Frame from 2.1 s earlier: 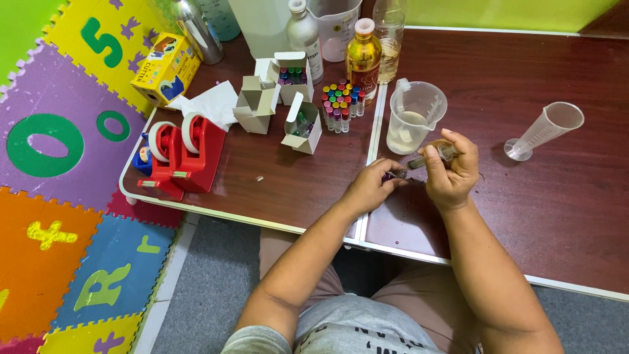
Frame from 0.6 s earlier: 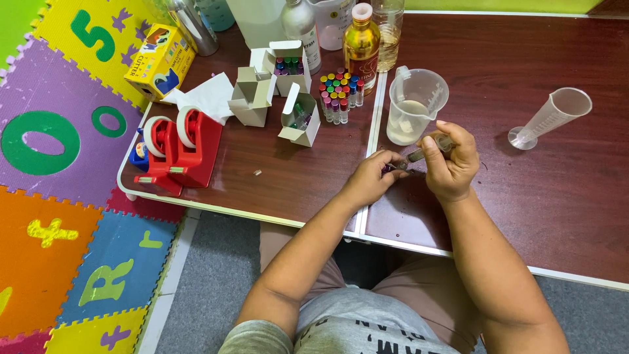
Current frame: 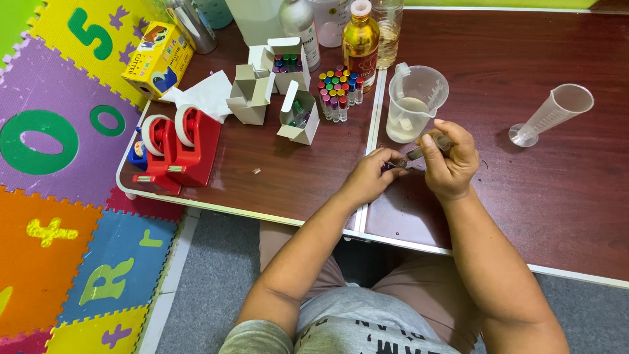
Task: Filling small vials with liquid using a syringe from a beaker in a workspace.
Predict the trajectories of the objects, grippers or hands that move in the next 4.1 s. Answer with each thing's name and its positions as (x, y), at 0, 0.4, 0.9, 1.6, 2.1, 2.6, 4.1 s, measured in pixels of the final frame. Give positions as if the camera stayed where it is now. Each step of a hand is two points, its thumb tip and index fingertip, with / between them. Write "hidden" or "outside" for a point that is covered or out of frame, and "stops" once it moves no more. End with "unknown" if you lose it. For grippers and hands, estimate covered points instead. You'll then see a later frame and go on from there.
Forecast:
right hand: (426, 135)/(437, 122) (426, 134)/(435, 122) (426, 135)/(435, 123) (426, 135)/(433, 123) (426, 136)/(433, 126) (425, 136)/(432, 126) (428, 137)/(423, 121)

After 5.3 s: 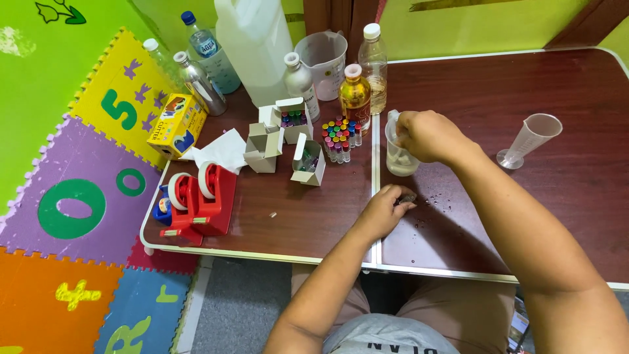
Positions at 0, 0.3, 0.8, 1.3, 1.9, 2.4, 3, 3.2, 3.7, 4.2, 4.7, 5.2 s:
clear plastic syringe: (402, 141) (403, 132) (423, 123) (447, 146) (438, 176) (435, 177) stops
right hand: (402, 145)/(403, 135) (397, 131)/(406, 121) (415, 118)/(422, 110) (447, 128)/(463, 121) (432, 161)/(444, 157) (432, 160)/(439, 160) stops

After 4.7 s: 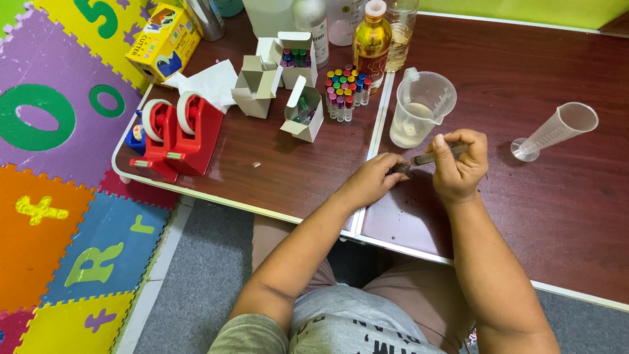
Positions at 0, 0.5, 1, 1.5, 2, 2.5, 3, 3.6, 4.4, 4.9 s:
clear plastic syringe: (437, 155) (438, 155) (436, 155) (435, 155) (435, 156) (431, 155) (426, 156) (442, 152) (442, 154) (457, 145)
right hand: (441, 133)/(450, 138) (441, 133)/(448, 136) (439, 135)/(445, 135) (441, 135)/(444, 132) (440, 134)/(441, 130) (433, 135)/(434, 131) (447, 147)/(434, 131) (456, 150)/(462, 134) (458, 159)/(456, 142) (472, 159)/(478, 142)

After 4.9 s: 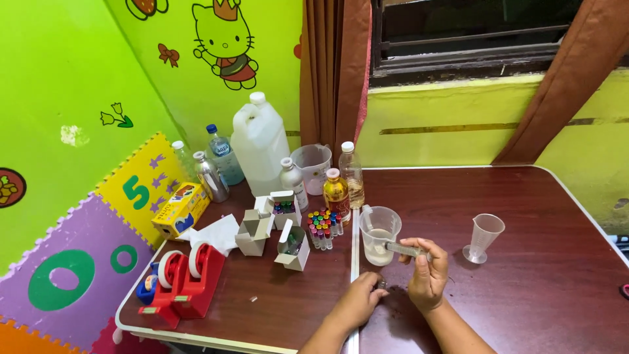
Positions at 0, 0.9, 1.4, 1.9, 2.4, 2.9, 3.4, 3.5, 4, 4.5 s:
clear plastic syringe: (407, 250) (390, 220) (381, 225) (382, 227) (391, 223) (390, 211) (378, 225) (377, 227) (372, 233) (368, 236)
small glass vial: (380, 285) (382, 283) (382, 283) (384, 282) (384, 281) (374, 272) stops
left hand: (387, 291)/(383, 284) (382, 289)/(384, 281) (385, 290)/(384, 282) (387, 287)/(385, 281) (385, 288)/(386, 281) (381, 277)/(379, 268) (379, 275)/(377, 266) (379, 274)/(375, 266) (379, 276)/(373, 261) (380, 277)/(373, 266)
right hand: (421, 259)/(420, 245) (389, 216)/(386, 212) (390, 222)/(380, 229) (388, 229)/(381, 234) (388, 216)/(391, 210) (391, 193)/(389, 191) (366, 221)/(368, 204) (363, 222)/(365, 209) (358, 230)/(356, 221) (355, 234)/(353, 229)

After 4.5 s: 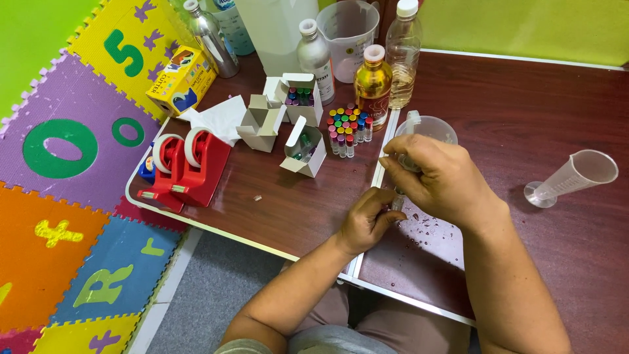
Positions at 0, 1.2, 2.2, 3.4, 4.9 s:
small glass vial: (397, 203) (397, 204) (399, 204) (399, 204) (359, 188)
left hand: (406, 213)/(400, 198) (407, 213)/(400, 197) (407, 213)/(400, 201) (407, 213)/(398, 202) (366, 190)/(367, 175)
right hand: (386, 161)/(385, 154) (388, 162)/(387, 158) (386, 163)/(384, 161) (388, 162)/(387, 164) (408, 207)/(399, 204)

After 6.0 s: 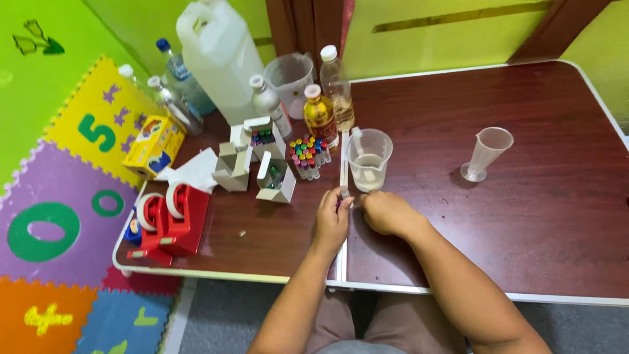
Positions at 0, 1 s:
right hand: (369, 214)/(366, 210) (350, 193)/(350, 188)

